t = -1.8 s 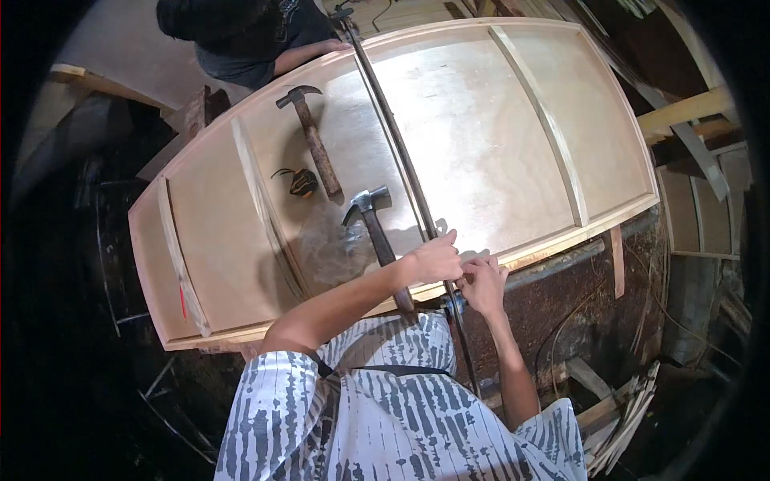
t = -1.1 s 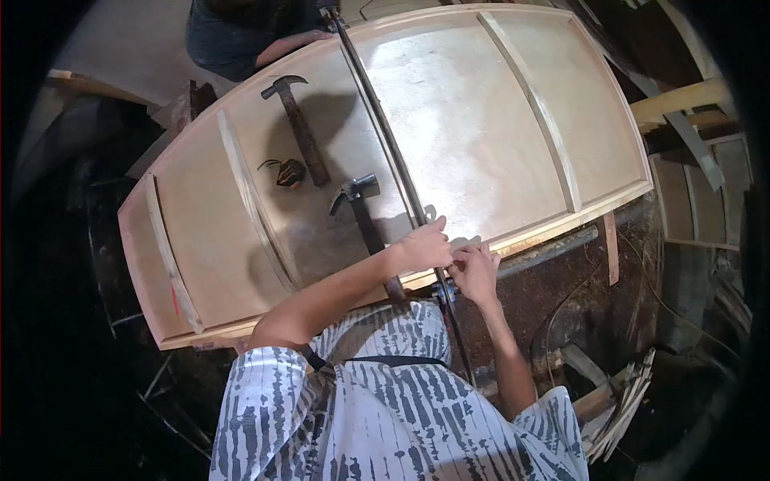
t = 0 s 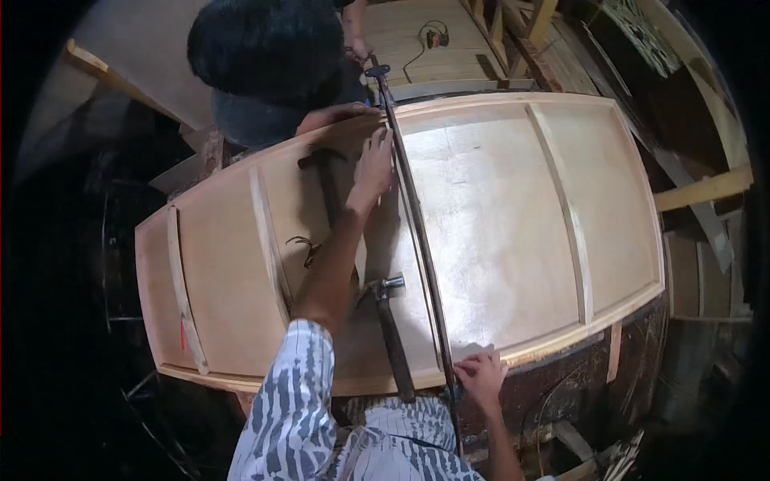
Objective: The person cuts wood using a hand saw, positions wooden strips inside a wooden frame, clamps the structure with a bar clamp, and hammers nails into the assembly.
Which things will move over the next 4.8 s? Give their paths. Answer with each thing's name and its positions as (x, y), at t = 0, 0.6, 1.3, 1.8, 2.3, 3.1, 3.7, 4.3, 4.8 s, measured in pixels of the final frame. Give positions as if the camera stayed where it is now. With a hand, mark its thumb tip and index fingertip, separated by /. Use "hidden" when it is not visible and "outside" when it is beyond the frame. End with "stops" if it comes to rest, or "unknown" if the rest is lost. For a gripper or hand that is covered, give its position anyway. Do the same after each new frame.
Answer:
long metal bar clamp: (421, 234) (421, 234) (421, 234) (421, 234) (419, 250) (418, 254) (415, 275) stops
left hand: (386, 168)/(387, 133) (381, 150)/(389, 125) (393, 135)/(387, 123) (389, 124)/(395, 136) (404, 124)/(385, 120) (392, 122)/(374, 112) (392, 121)/(372, 110) (397, 123)/(372, 110) (398, 123)/(375, 109)

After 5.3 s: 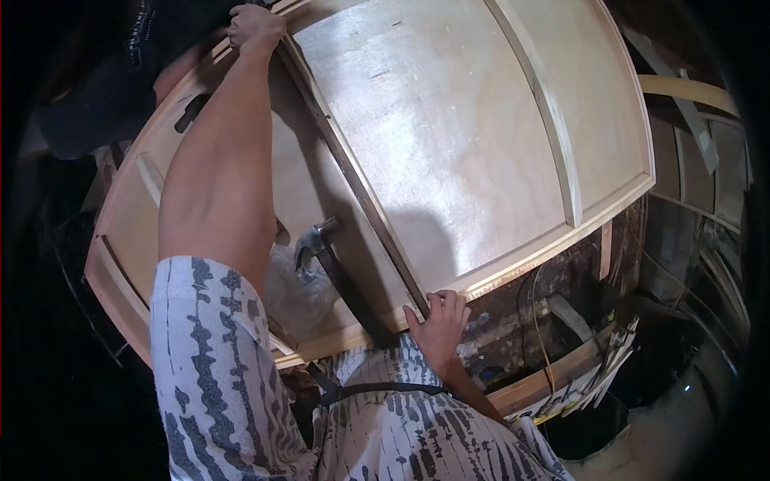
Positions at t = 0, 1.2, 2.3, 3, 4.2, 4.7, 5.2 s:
long metal bar clamp: (355, 183) (349, 170) (341, 144) stops
left hand: (257, 18)/(232, 20) (273, 22)/(239, 19) (229, 36)/(222, 15) (265, 30)/(281, 28) stops

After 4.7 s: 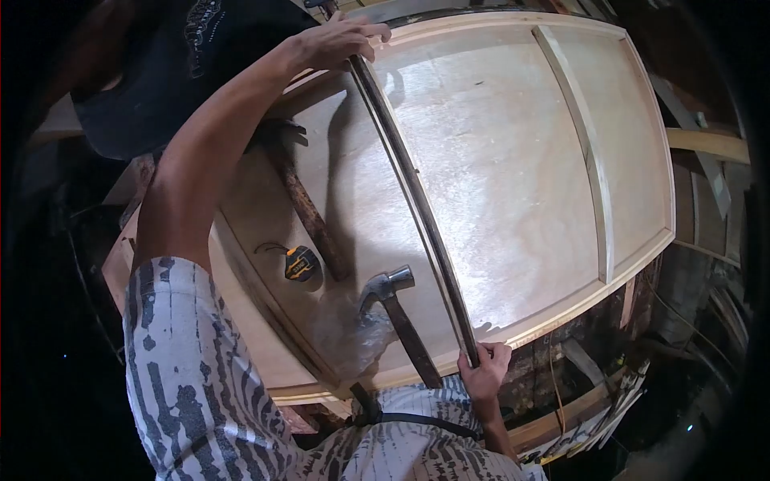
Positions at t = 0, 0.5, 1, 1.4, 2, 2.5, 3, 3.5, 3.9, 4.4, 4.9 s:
claw hammer with shiny head and dark handle: (399, 320) (399, 320) (399, 320) (399, 320) (399, 320) (399, 320) (399, 320) (399, 310) (400, 311) (399, 301) (401, 297)
long metal bar clamp: (415, 195) (414, 194) (416, 194) (422, 213) (431, 218) stops
left hand: (351, 59)/(366, 60) (351, 63)/(364, 60) (314, 83)/(318, 63) (330, 91)/(347, 66) (459, 348)/(449, 343) (459, 343)/(442, 333) (420, 338)/(418, 328) (347, 334)/(340, 326) (357, 335)/(341, 321) (345, 339)/(341, 332) (342, 351)/(336, 341)
right hand: (465, 354)/(474, 344) (466, 354)/(474, 344) (465, 355)/(477, 346) (468, 354)/(478, 347) (487, 342)/(487, 337) (475, 339)/(481, 333) (481, 324)/(483, 320) (407, 339)/(411, 309) (404, 338)/(412, 305) (405, 327)/(411, 295) (337, 171)/(355, 147)

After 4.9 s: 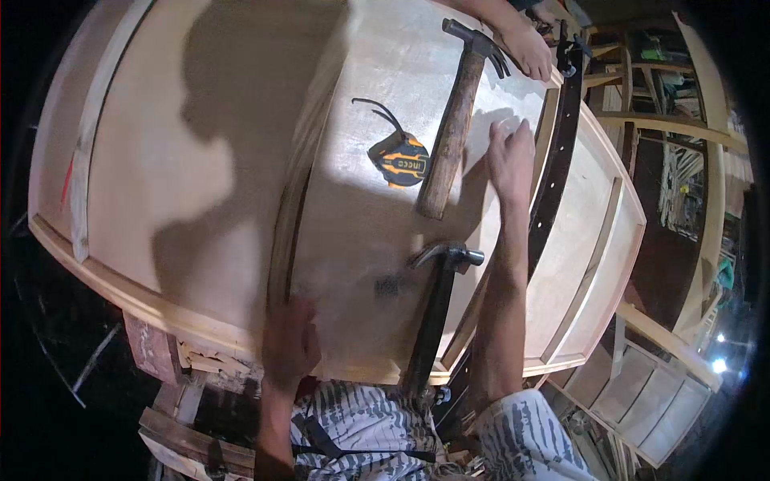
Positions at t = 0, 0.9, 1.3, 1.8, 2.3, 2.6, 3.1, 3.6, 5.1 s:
claw hammer with shiny head and dark handle: (436, 303) (436, 303) (436, 303) (436, 303) (436, 303) (436, 303) (436, 303) (466, 346) (507, 404)
clear plastic bag of nails: (367, 295) (371, 287) (389, 325) (377, 313) (323, 294) (398, 365) (353, 292) (399, 350) (516, 252)
left hand: (306, 323)/(311, 304) (355, 313)/(359, 301) (334, 313)/(327, 304) (340, 311)/(338, 314) (274, 255)/(270, 241) (415, 364)/(438, 339) (365, 313)/(367, 297) (399, 351)/(405, 345) (477, 417)/(482, 414)
right hand: (495, 125)/(517, 125) (406, 313)/(399, 303) (440, 345)/(443, 329) (380, 321)/(378, 308) (380, 313)/(378, 301) (441, 325)/(428, 306) (431, 331)/(435, 314) (464, 359)/(481, 328) (509, 418)/(505, 412)

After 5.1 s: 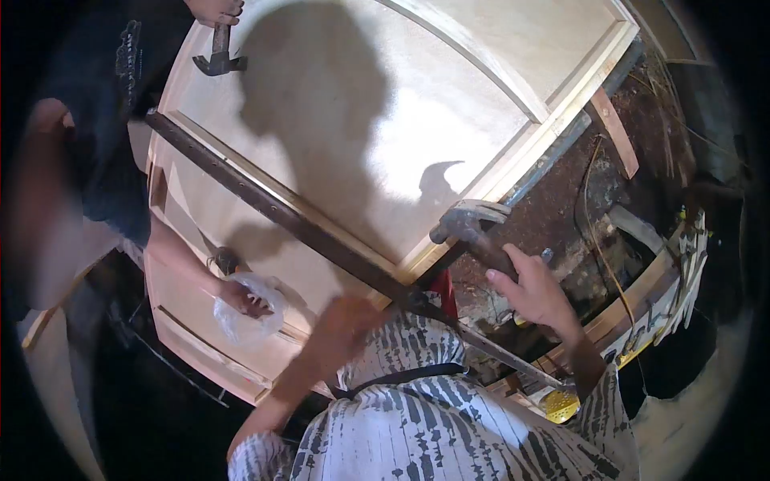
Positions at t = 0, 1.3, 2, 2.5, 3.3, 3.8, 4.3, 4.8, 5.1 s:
claw hammer with shiny head and dark handle: (487, 250) (437, 232) (439, 216) (427, 239) (415, 234) (435, 164) (428, 179) (423, 241) (419, 233)
left hand: (370, 329)/(383, 320) (371, 271)/(379, 264) (380, 263)/(380, 254) (381, 264)/(374, 258) (377, 305)/(366, 292) (369, 309)/(361, 298) (371, 312)/(359, 302) (372, 302)/(362, 292) (372, 305)/(359, 291)
right hand: (491, 275)/(500, 260) (449, 255)/(457, 245) (448, 243)/(458, 238) (443, 257)/(452, 248) (435, 254)/(449, 246) (455, 210)/(460, 205) (444, 209)/(445, 196) (444, 262)/(440, 247) (434, 243)/(430, 227)

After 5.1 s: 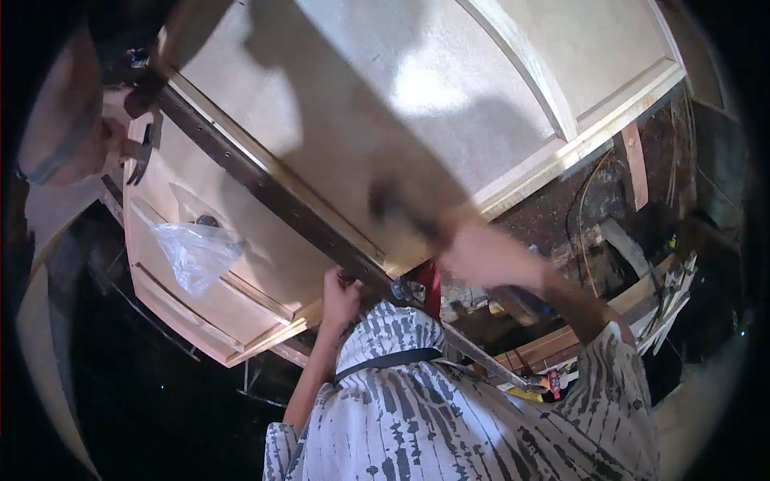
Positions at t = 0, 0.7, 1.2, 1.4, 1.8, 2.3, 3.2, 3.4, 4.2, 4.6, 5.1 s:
claw hammer with shiny head and dark handle: (423, 226) (433, 193) (423, 250) (443, 220) (498, 149) (494, 158) (500, 134) stops
clear plastic bag of nails: (196, 254) (196, 254) (196, 254) (196, 254) (196, 254) (196, 254) (200, 247) (192, 257) (242, 226) (242, 226) (235, 237)
left hand: (360, 284)/(348, 268) (364, 275)/(361, 269) (366, 272)/(362, 261) (348, 264)/(346, 252) (253, 210)/(277, 193) (291, 193)/(277, 194) (179, 255)/(172, 248) (180, 280)/(173, 275) (243, 244)/(234, 239) (253, 242)/(250, 237) (238, 253)/(231, 244)
right hand: (437, 238)/(435, 220) (445, 228)/(450, 213) (432, 276)/(448, 268) (458, 257)/(463, 228) (524, 198)/(518, 161) (511, 197)/(516, 146) (515, 176)/(529, 139) (519, 174)/(534, 138) (512, 165)/(532, 128) stops

